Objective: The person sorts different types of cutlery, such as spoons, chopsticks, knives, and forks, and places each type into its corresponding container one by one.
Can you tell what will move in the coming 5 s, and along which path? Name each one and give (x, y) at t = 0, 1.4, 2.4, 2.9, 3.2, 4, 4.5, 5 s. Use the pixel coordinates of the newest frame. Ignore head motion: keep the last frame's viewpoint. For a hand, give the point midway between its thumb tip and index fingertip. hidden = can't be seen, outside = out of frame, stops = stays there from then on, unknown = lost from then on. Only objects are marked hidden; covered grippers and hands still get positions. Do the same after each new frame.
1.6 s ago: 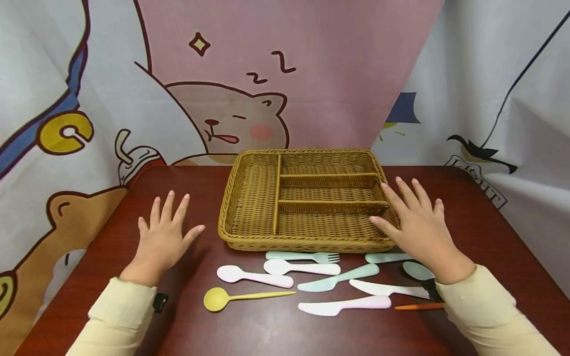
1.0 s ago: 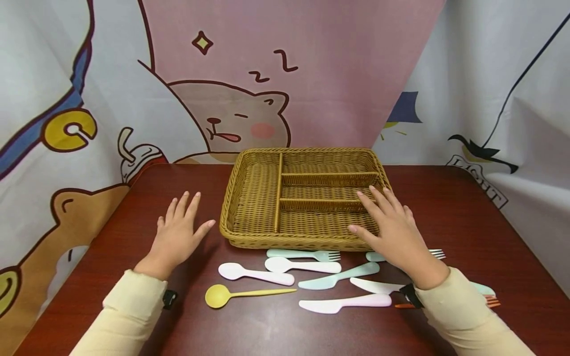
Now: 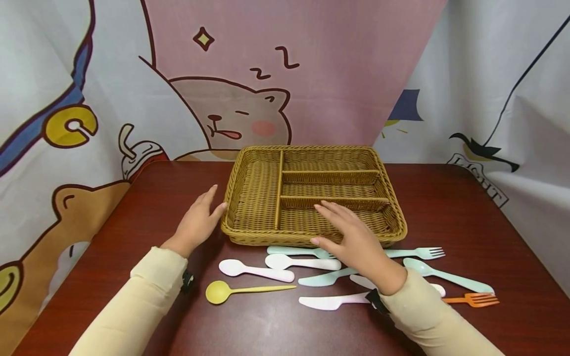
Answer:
pale pink plastic spoon: (256, 271) (256, 271) (256, 271) (256, 270) (255, 272) (256, 272) (256, 266) (276, 241)
left hand: (226, 195) (235, 190) stops
right hand: (321, 224) (287, 261) (269, 274) (273, 276) (275, 277) (276, 278) (277, 272) (299, 247)

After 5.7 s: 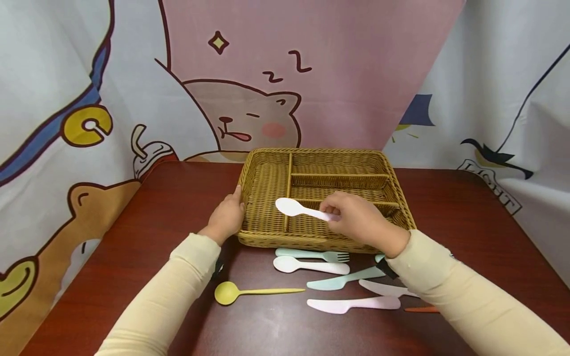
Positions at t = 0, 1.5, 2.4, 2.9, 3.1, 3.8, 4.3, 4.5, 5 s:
pale pink plastic spoon: (311, 212) (335, 170) (339, 166) (336, 168) (335, 168) (337, 178) stops
right hand: (332, 219) (353, 175) (355, 167) (355, 169) (355, 169) (355, 173) (355, 162) (352, 159) (339, 167)

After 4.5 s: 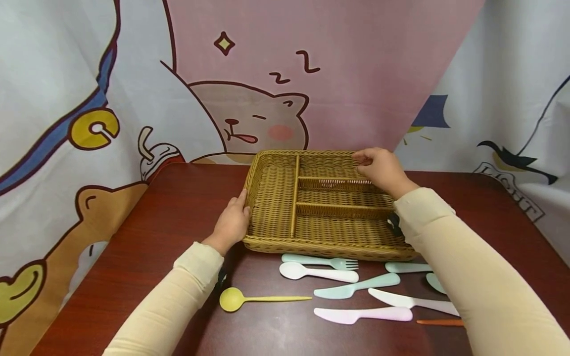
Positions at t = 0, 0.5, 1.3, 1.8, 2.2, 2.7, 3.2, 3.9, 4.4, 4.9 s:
right hand: (361, 163) (347, 171) (338, 212) (319, 245) (302, 265) (290, 285) (288, 298) (288, 303) (290, 304) (292, 307)

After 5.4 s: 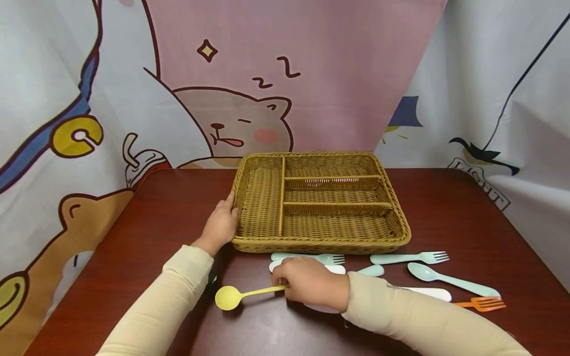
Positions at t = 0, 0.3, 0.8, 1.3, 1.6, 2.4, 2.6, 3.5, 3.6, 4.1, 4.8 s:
yellow long-handled spoon: (260, 291) (264, 283) (276, 258) (289, 230) (297, 214) (314, 182) (317, 178) (325, 171) (325, 171) (327, 173) (328, 176)
right hand: (290, 293) (294, 283) (307, 258) (318, 231) (324, 216) (337, 186) (340, 182) (347, 173) stops

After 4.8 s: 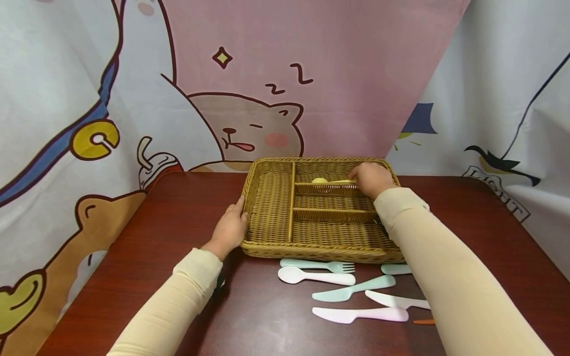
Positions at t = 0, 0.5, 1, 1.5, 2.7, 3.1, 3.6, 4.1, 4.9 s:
right hand: (361, 178) (358, 175) (355, 172) (350, 184) (347, 233) (341, 249) (334, 270) (329, 281) (331, 280)

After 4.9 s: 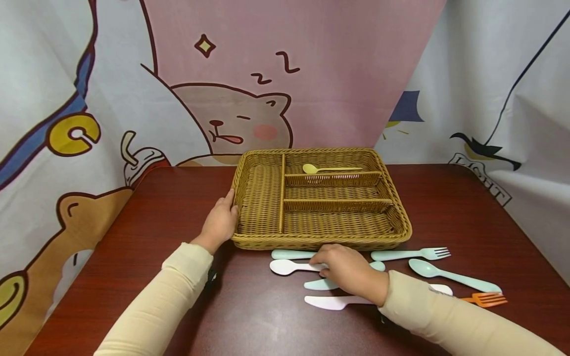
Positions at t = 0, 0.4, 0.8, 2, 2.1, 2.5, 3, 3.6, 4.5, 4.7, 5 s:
white plastic spoon: (308, 267) (308, 267) (305, 267) (318, 219) (320, 213) (327, 197) (329, 180) (330, 179) (330, 170) stops
right hand: (322, 270) (322, 270) (320, 270) (336, 221) (337, 216) (344, 199) (346, 183) (348, 182) (345, 172) stops

